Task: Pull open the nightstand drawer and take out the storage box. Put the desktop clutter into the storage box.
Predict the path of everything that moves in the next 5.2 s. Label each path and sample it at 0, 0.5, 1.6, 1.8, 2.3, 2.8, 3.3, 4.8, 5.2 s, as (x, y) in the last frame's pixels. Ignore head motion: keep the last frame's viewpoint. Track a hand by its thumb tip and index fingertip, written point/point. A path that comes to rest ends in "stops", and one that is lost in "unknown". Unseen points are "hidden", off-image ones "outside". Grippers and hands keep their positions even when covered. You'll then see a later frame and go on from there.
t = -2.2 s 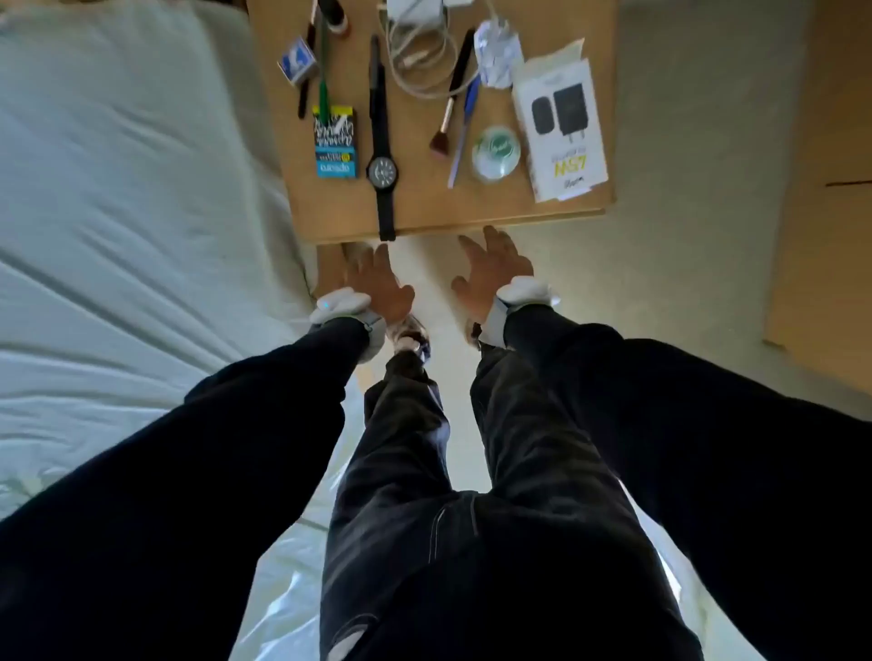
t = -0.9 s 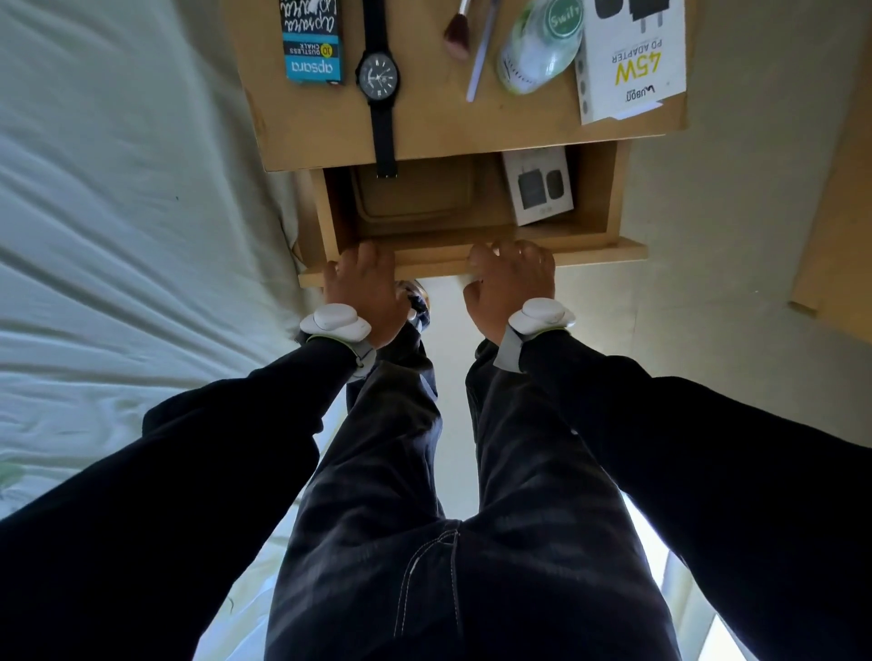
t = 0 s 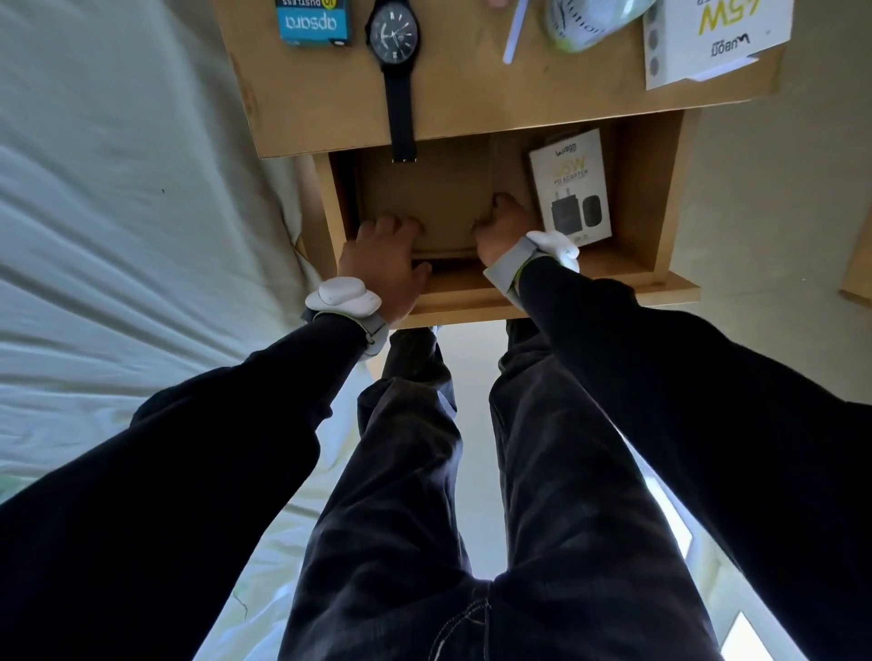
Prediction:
brown plastic storage basket: (425, 225) (447, 235) (241, 240) (187, 167) (262, 53) (314, 81) (238, 66) (231, 14) (231, 14)
brown storage basket lid: (425, 198) (443, 205) (208, 216) (154, 140) (237, 21) (207, 31) (61, 167) (63, 127) (63, 127)
black wristwatch: (394, 34) (394, 34) (394, 34) (394, 34) (394, 34) (394, 34) (394, 34) outside outside
left hand: (427, 265)/(417, 234) (472, 270)/(459, 259) (361, 322)/(346, 333) (321, 267)/(301, 276) (367, 212)/(349, 204) (317, 216)/(300, 221) (165, 283)/(162, 271) (167, 30)/(170, 6) outside
right hand: (477, 222)/(492, 199) (524, 223)/(522, 244) (378, 238)/(394, 259) (335, 177)/(345, 193) (406, 120)/(400, 104) (400, 154)/(394, 84) (405, 152)/(397, 93) (410, 33)/outside (410, 66)/outside

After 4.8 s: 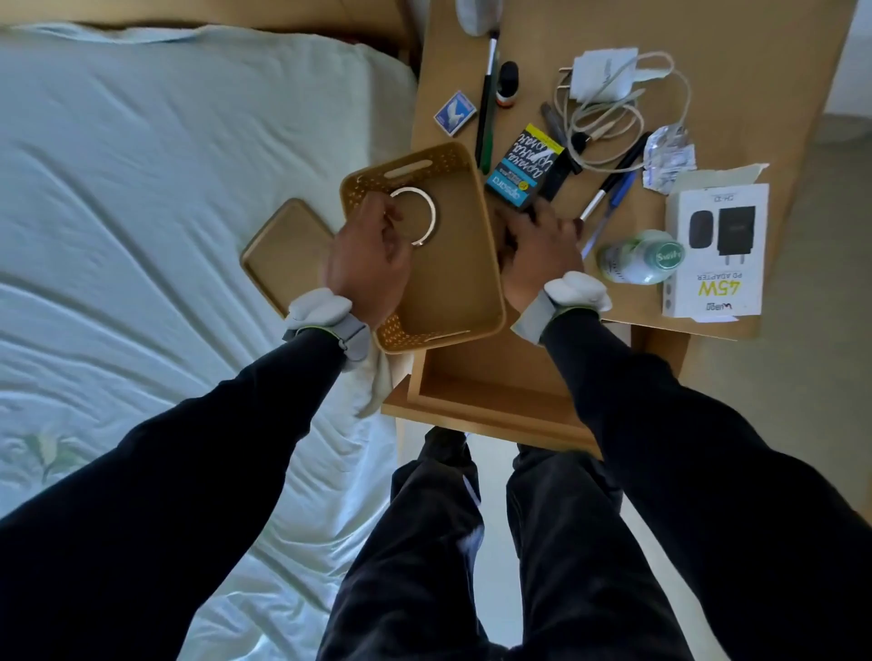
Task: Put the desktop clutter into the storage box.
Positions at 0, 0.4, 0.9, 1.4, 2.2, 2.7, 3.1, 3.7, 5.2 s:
Apsara chalk box: (525, 165) (525, 165) (545, 150) (449, 220) (455, 244) (458, 258) stops
black wristwatch: (549, 188) (544, 213) (566, 208) (531, 233) (434, 246) (457, 222) (479, 197) (483, 237) (483, 237)
blue matchbox: (455, 113) (455, 113) (455, 113) (455, 113) (455, 113) (455, 113) (455, 113) (458, 107) (437, 216)
green pen: (488, 129) (488, 129) (488, 129) (488, 129) (488, 129) (488, 129) (488, 129) (488, 129) (507, 105)
left hand: (394, 230)/(399, 219) (507, 200)/(497, 176) (538, 177)/(519, 122) (464, 240)/(429, 203) (454, 280)/(419, 244) (407, 228)/(409, 195) (414, 171)/(416, 140) (460, 114)/(446, 131) (453, 212)/(443, 195)
right hand: (515, 248)/(501, 211) (509, 262)/(526, 212) (538, 232)/(544, 209) (527, 252)/(530, 223) (420, 267)/(428, 162) (455, 273)/(444, 238) (481, 222)/(472, 200) (503, 139)/(488, 123) (505, 149)/(517, 161)

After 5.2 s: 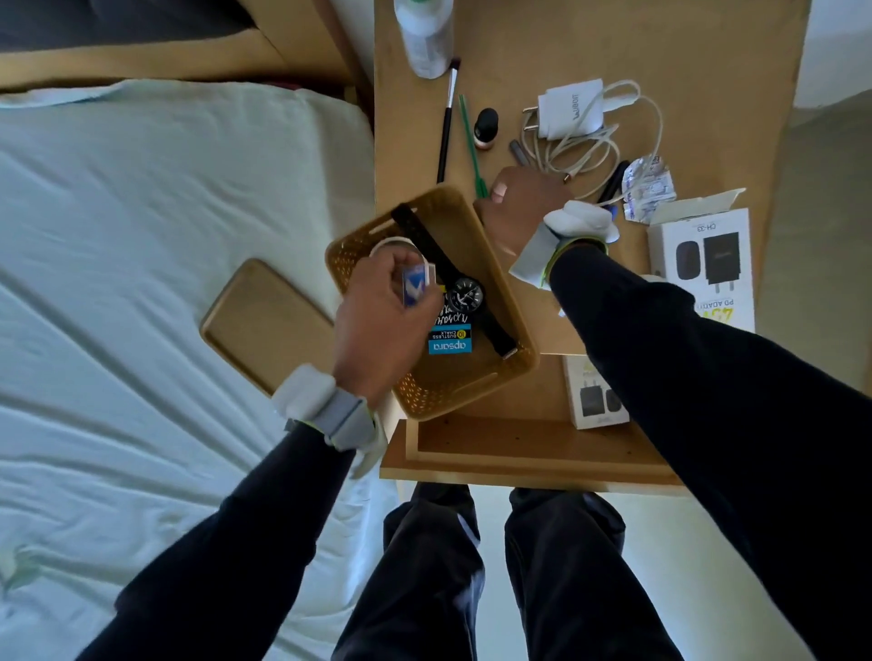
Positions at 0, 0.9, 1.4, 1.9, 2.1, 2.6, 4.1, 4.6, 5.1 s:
blue matchbox: (417, 282) (419, 320) stops
green pen: (473, 150) (454, 284) (469, 329) stops
thin makeup brush: (447, 121) (447, 121) (447, 121) (473, 98) (450, 80) (404, 282) hidden hidden hidden
small black-capped bottle: (485, 128) (485, 128) (485, 128) (484, 133) (486, 154) (523, 202) hidden (454, 250) (454, 250)
large makeup brush: (612, 184) (612, 184) (612, 184) (612, 184) (612, 184) (612, 184) (612, 184) (610, 208) (609, 232)
blue pen: (603, 238) (603, 238) (603, 238) (603, 238) (603, 238) (603, 238) (603, 238) (603, 238) (589, 263)
left hand: (436, 282)/(422, 263) (426, 195)/(422, 179) (439, 158)/(412, 140) (453, 141)/(439, 149) (438, 123)/(425, 141) (406, 323)/(401, 336) (490, 240)/(482, 225) (572, 249)/(567, 255) (578, 243)/(551, 269)
right hand: (479, 199)/(492, 208) (476, 328)/(490, 333) (495, 222)/(502, 197) (476, 150)/(475, 127) (504, 160)/(482, 150) (518, 211)/(518, 188) (529, 281)/(537, 251) (551, 324)/(553, 286) (544, 336)/(550, 293)

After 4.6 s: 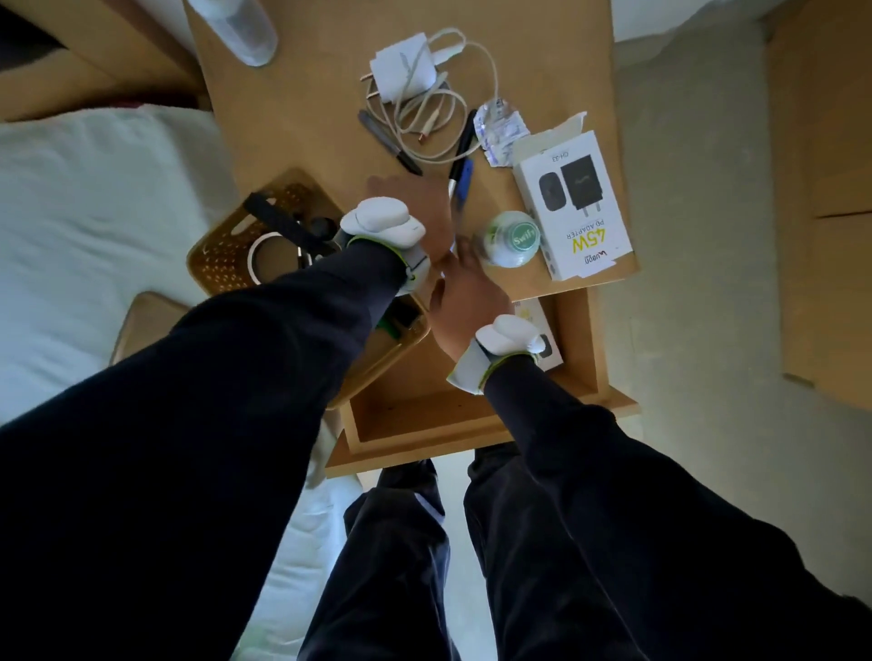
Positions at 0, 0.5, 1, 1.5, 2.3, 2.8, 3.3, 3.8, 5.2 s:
large makeup brush: (461, 157) (452, 179) (327, 286) (287, 297) (273, 302) (284, 240) stops
blue pen: (462, 191) (456, 216) (423, 220) (417, 232) (330, 291) (342, 307) (352, 322) stops
grey marker with black cap: (390, 143) (390, 143) (390, 143) (390, 143) (390, 143) (390, 143) (367, 116) (310, 161) (369, 260)
left hand: (443, 206)/(432, 212) (431, 196)/(413, 228) (324, 330)/(337, 337) (308, 324)/(320, 330) (312, 341)/(301, 330) (375, 220)/(379, 190) (390, 156)/(393, 151) (376, 172)/(416, 116) (393, 245)/(368, 252)
right hand: (440, 283)/(436, 246) (439, 297)/(437, 255) (426, 301)/(427, 286) (433, 281)/(447, 278) (365, 333)/(378, 340) (426, 276)/(411, 250) (456, 310)/(413, 248) (456, 313)/(413, 249) (528, 128)/(539, 121)

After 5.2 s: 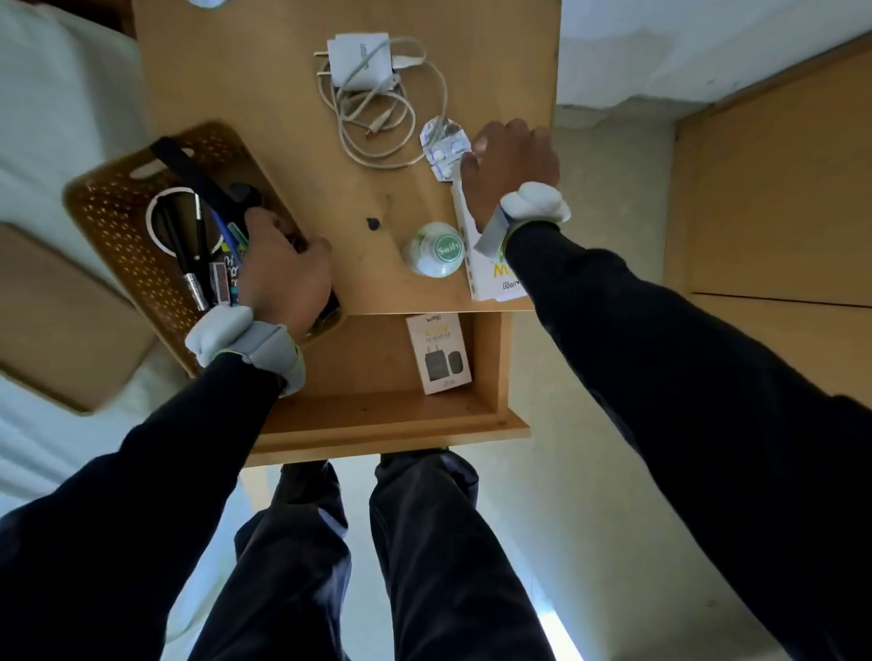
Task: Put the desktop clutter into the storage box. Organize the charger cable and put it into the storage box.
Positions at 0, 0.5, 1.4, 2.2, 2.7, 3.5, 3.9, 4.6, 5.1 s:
grey marker with black cap: (293, 241) (327, 202) (237, 276) hidden hidden hidden hidden hidden hidden
silver foil pill strip: (444, 147) (439, 135) (299, 208) (274, 273) stops
left hand: (321, 230)/(292, 231) (348, 187)/(318, 182) (213, 232)/(207, 209) (257, 164)/(262, 122) (296, 193)/(296, 146) unknown
right hand: (473, 152)/(484, 149) (445, 150)/(472, 132) (300, 210)/(327, 208) (358, 90)/(376, 33) (356, 118)/(369, 70) unknown

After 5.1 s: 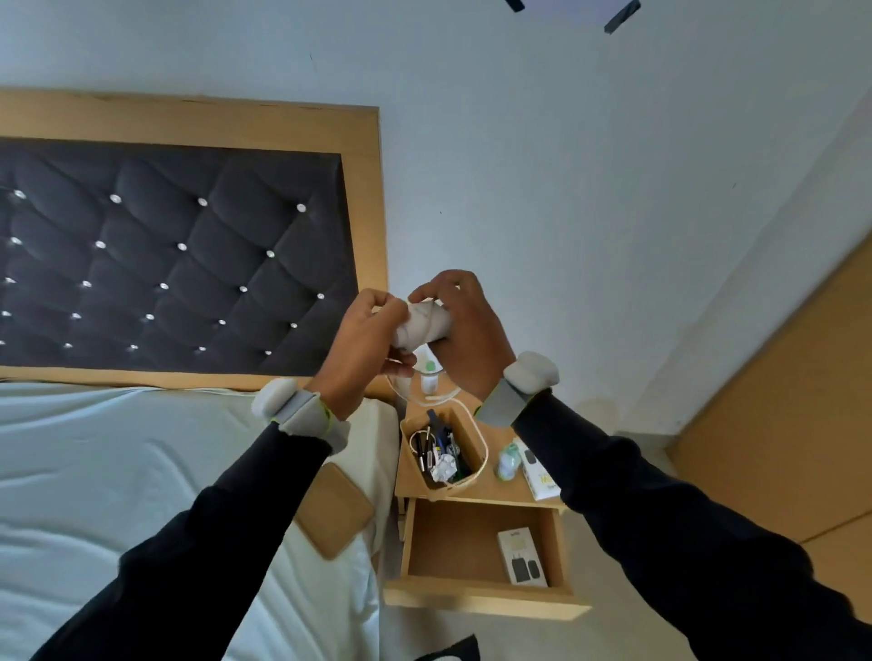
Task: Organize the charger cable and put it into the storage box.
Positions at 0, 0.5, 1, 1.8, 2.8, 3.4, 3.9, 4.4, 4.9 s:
white charger with cable: (421, 324) (427, 369) (406, 371) (399, 319) (416, 337) (418, 334) (425, 355) (399, 341) (411, 362)
left hand: (406, 310)/(406, 312) (437, 349)/(434, 383) (410, 347)/(405, 368) (395, 308)/(393, 305) (397, 307)/(398, 320) (417, 347)/(410, 322) (424, 349)/(412, 339) (382, 321)/(394, 330) (399, 336)/(411, 352)
right hand: (431, 337)/(413, 303) (441, 367)/(427, 334) (423, 378)/(413, 336) (400, 382)/(386, 370) (418, 353)/(421, 312) (422, 339)/(420, 316) (434, 306)/(443, 329) (422, 381)/(419, 410) (419, 369)/(412, 381)

